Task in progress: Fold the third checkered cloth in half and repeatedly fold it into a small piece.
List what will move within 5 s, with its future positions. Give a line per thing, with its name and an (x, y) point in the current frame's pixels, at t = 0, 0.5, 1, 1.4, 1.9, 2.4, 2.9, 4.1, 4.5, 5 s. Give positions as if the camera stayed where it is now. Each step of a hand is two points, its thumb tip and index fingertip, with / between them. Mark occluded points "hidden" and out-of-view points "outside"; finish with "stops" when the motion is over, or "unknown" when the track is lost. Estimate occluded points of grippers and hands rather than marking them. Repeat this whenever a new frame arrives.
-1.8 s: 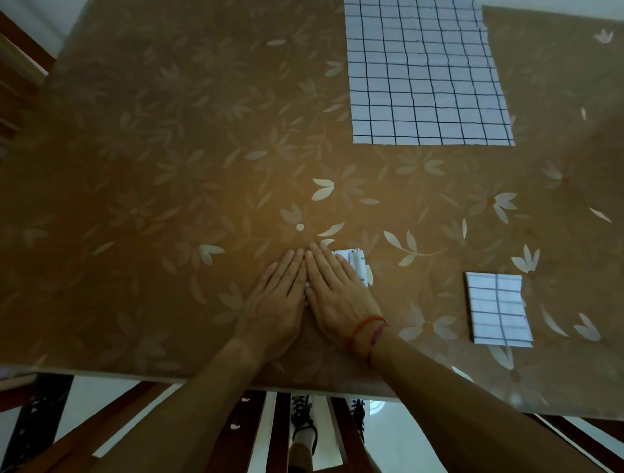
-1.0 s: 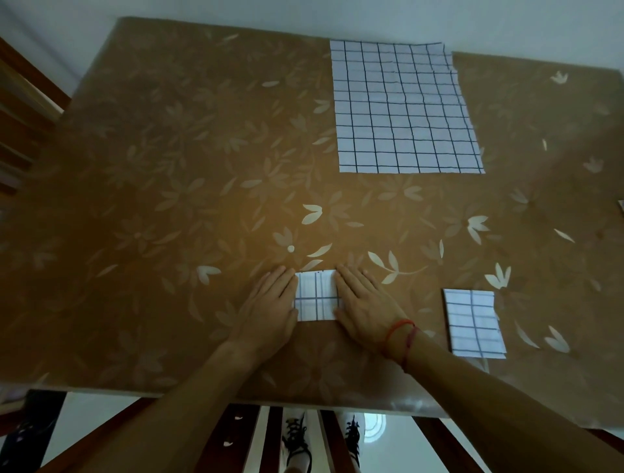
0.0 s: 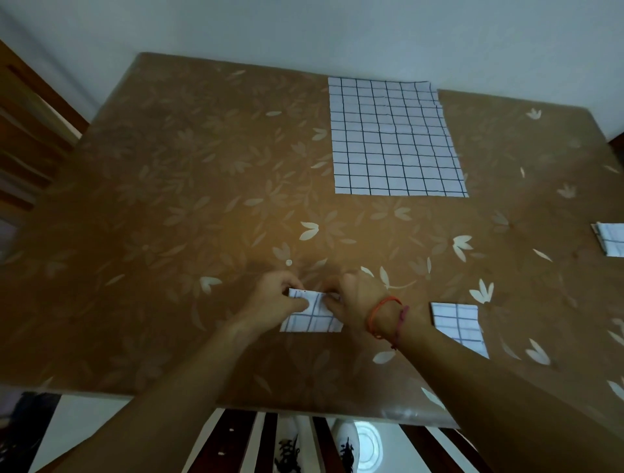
white checkered cloth: (313, 311) (284, 323) (151, 344) (101, 334) (129, 308) (147, 301) (148, 302) (165, 300) stops
left hand: (305, 303)/(302, 295) (269, 301)/(267, 292) (156, 311)/(155, 303) (102, 306)/(102, 301) (121, 298)/(120, 294) (128, 291)/(130, 288) (109, 285)/(121, 281) (124, 317)/(137, 289) (106, 349)/(122, 323) (96, 294)/(106, 288)
right hand: (328, 292)/(330, 292) (316, 311)/(318, 307) (223, 315)/(227, 320) (168, 316)/(172, 323) (165, 305)/(170, 305) (172, 300)/(181, 300) (170, 293)/(173, 296) (149, 315)/(164, 278) (142, 326)/(159, 278) (162, 268)/(175, 269)

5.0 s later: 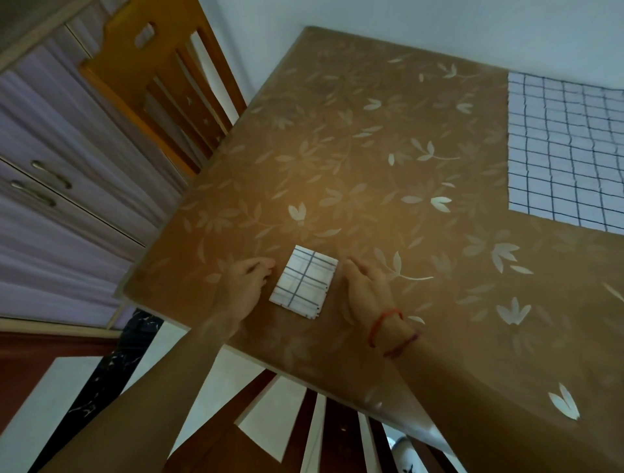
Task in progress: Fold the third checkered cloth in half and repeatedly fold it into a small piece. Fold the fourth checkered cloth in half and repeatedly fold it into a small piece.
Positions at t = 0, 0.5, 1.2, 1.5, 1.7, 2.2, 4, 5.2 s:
white checkered cloth: (573, 149) (573, 149) (573, 149) (573, 149) (573, 149) (573, 149) (573, 149) (552, 186)
left hand: (268, 262)/(278, 259) (276, 261)/(286, 259) (276, 260)/(287, 258) (276, 260)/(287, 258) (279, 259)/(289, 256) (350, 269)/(342, 249) (593, 230)/(569, 204) (522, 228)/(537, 219)
right hand: (339, 254)/(337, 254) (341, 261)/(332, 268) (342, 259)/(334, 267) (341, 261)/(333, 269) (346, 262)/(339, 270) (426, 284)/(429, 265) outside outside

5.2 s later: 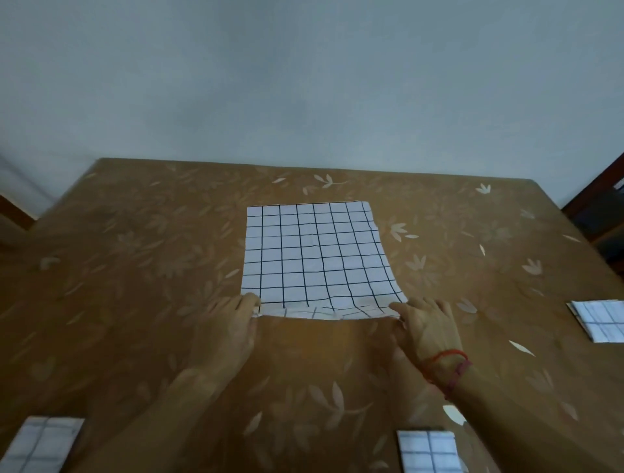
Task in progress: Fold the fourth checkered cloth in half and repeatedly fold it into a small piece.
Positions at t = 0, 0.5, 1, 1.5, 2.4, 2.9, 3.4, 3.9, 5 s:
white checkered cloth: (316, 257) (281, 324) (269, 365) (277, 340) (272, 341) stops
left hand: (249, 323)/(258, 311) (161, 432)/(167, 433) (126, 438)/(137, 433) (174, 307)/(177, 309) (248, 432)/(253, 409) (248, 437)/(250, 399) (224, 441)/(221, 399) (190, 454)/(181, 399) (195, 448)/(185, 398)
right hand: (393, 327)/(395, 321) (386, 425)/(404, 404) (367, 410)/(381, 401) (344, 302)/(343, 285) (282, 421)/(288, 386) (263, 436)/(268, 398) (266, 455)/(288, 412) (318, 412)/(352, 375) (325, 325)/(339, 328)

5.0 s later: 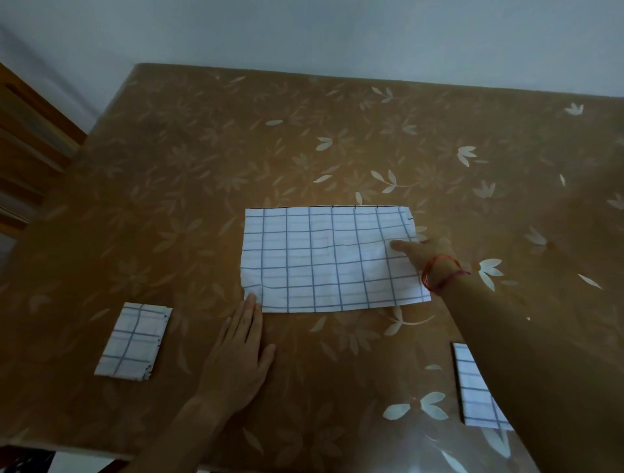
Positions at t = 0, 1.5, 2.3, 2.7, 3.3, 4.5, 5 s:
white checkered cloth: (332, 258) (349, 326) (333, 316) (331, 301) stops
left hand: (272, 338)/(258, 299) (298, 372)/(310, 349) (269, 350)/(269, 341) (268, 306)/(265, 320) (310, 376)/(310, 362) (318, 388)/(312, 346) (296, 385)/(291, 343)

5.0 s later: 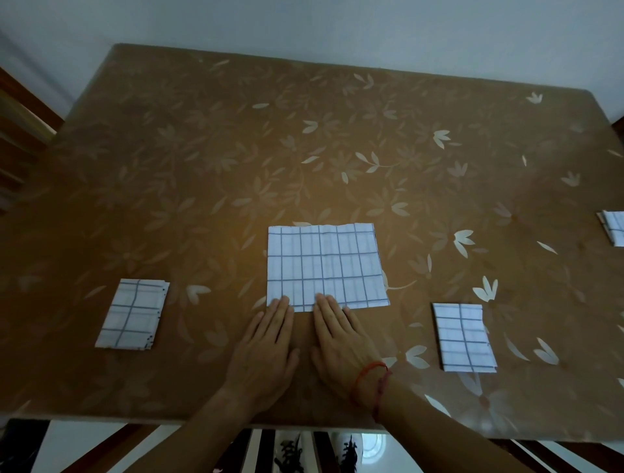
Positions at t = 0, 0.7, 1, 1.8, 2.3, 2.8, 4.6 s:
white checkered cloth: (325, 266) (325, 266) (325, 266) (325, 266) (325, 267) (326, 265) (323, 290)
left hand: (294, 345)/(288, 309) (283, 344)/(284, 311) (282, 345)/(284, 309) (326, 313)/(326, 301) (322, 318)/(326, 298) (323, 317)/(325, 295) (280, 314)/(279, 303)
right hand: (316, 343)/(321, 311) (315, 350)/(324, 316) (357, 345)/(371, 311) (364, 315)/(368, 299) (378, 247)/(377, 259) (368, 256)/(372, 259) unknown

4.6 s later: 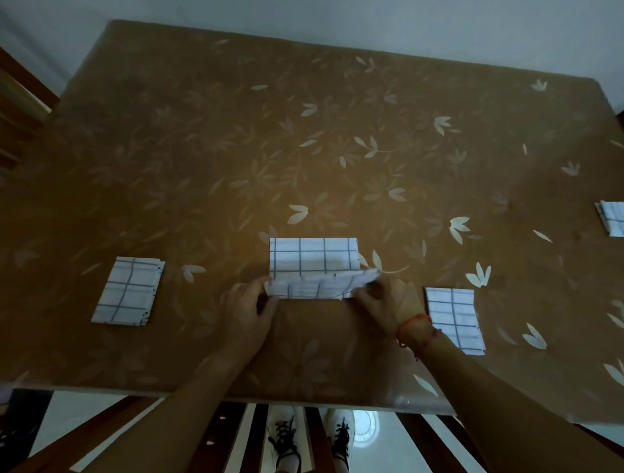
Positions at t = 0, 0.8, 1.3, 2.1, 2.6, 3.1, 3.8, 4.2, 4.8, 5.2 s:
white checkered cloth: (316, 270) (310, 260) (310, 260) (310, 260) (310, 260) (311, 262) (318, 281) (315, 291) (313, 282) (312, 272)
left hand: (274, 294)/(273, 283) (272, 273)/(269, 244) (272, 274)/(269, 249) (274, 274)/(271, 247) (273, 274)/(271, 247) (275, 269)/(273, 237) (298, 312)/(297, 289) (298, 323)/(293, 302) (285, 302)/(287, 293) (285, 284)/(282, 270)

